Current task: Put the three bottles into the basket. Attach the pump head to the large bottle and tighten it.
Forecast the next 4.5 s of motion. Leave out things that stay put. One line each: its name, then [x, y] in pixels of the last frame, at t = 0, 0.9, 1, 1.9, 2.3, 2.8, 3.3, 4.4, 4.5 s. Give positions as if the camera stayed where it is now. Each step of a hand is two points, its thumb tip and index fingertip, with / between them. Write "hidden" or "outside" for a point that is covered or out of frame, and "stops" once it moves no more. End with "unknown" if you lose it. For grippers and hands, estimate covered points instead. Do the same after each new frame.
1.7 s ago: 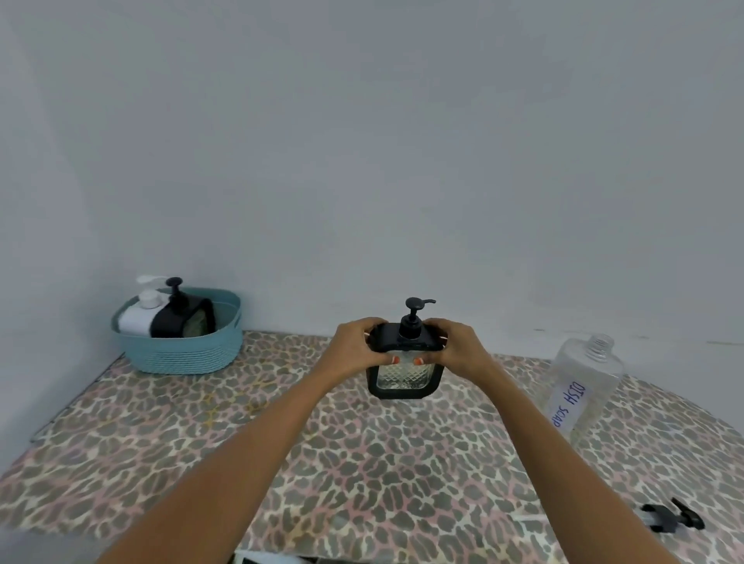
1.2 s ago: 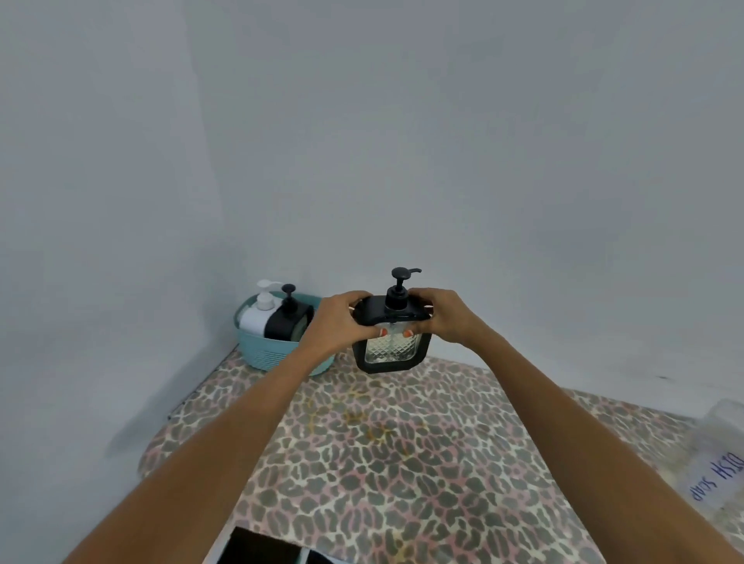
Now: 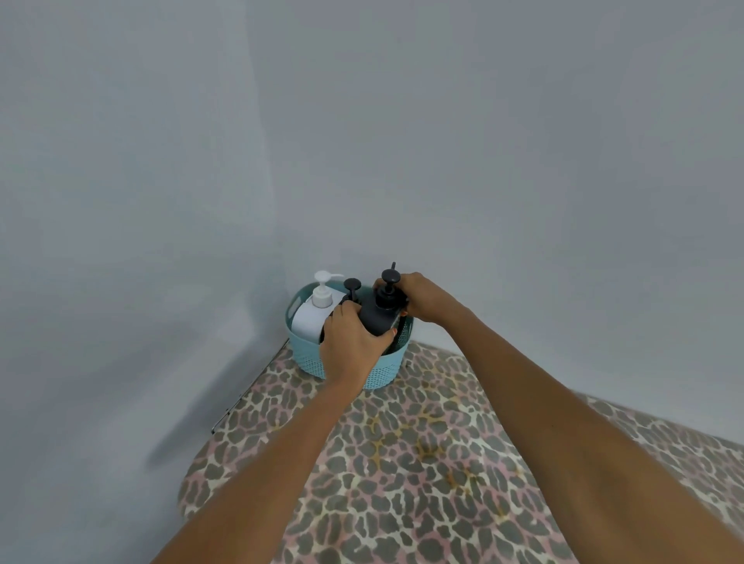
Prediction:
black pump dispenser bottle: [382, 314] [380, 327] [382, 326] [377, 335] stops
large clear dish soap bottle: outside outside outside outside outside outside outside [680, 549] [663, 551]
left hand: [396, 325]/[366, 311] [388, 336]/[364, 326] [385, 336]/[364, 323] [580, 415]/[557, 373] outside outside outside outside/[672, 474] outside/[659, 478]
right hand: [405, 302]/[386, 291] [395, 324]/[383, 308] [401, 326]/[383, 303] [602, 432]/[605, 405] outside outside outside outside/[682, 526] outside/[669, 524]

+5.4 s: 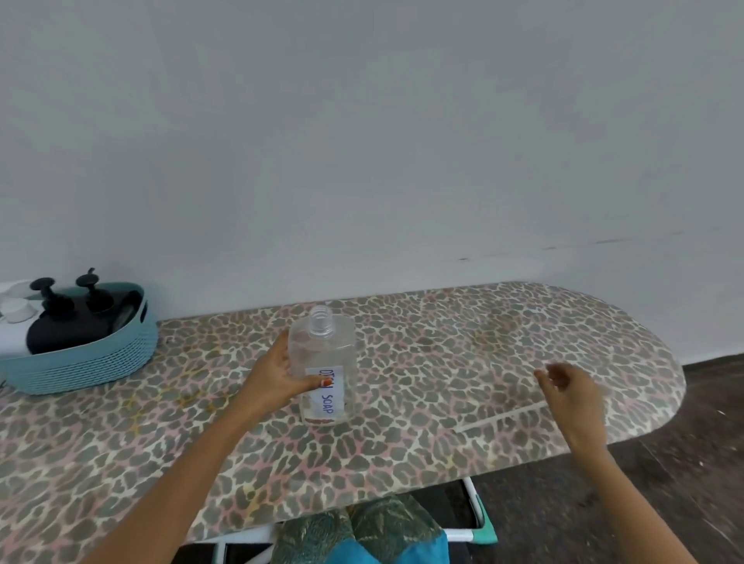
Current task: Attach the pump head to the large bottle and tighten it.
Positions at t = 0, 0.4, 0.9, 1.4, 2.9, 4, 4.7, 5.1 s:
black pump head with long tube: [577, 390] [576, 390] [566, 374] [514, 194] [329, 304] [330, 309] stops
right hand: [536, 370]/[547, 366] [568, 382]/[564, 412] [552, 377]/[552, 385] [493, 203]/[497, 192] [312, 327]/[314, 297] [294, 329]/[326, 295] [296, 326]/[317, 295] [319, 331]/[312, 304]

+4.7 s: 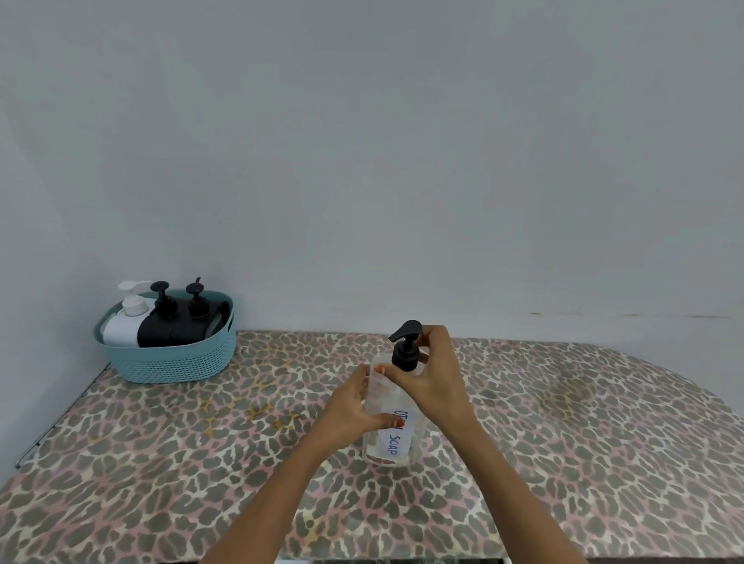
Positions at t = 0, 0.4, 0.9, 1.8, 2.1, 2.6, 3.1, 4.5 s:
large clear dish soap bottle: [395, 413] [397, 412] [398, 412] [397, 411] [398, 412] [397, 413] [398, 410] [523, 314]
black pump head with long tube: [406, 350] [406, 350] [407, 348] [408, 349] [408, 349] [408, 349] [405, 350] [537, 274]
left hand: [404, 418]/[390, 375] [403, 421]/[389, 373] [403, 422]/[388, 371] [402, 421]/[388, 373] [402, 420]/[389, 374] [403, 419]/[389, 371] [406, 421]/[389, 370] [534, 318]/[508, 292]
right hand: [379, 363]/[403, 336] [400, 372]/[397, 344] [401, 370]/[391, 332] [393, 369]/[397, 342] [388, 369]/[395, 337] [388, 365]/[403, 346] [406, 437]/[425, 393] [523, 337]/[525, 318]

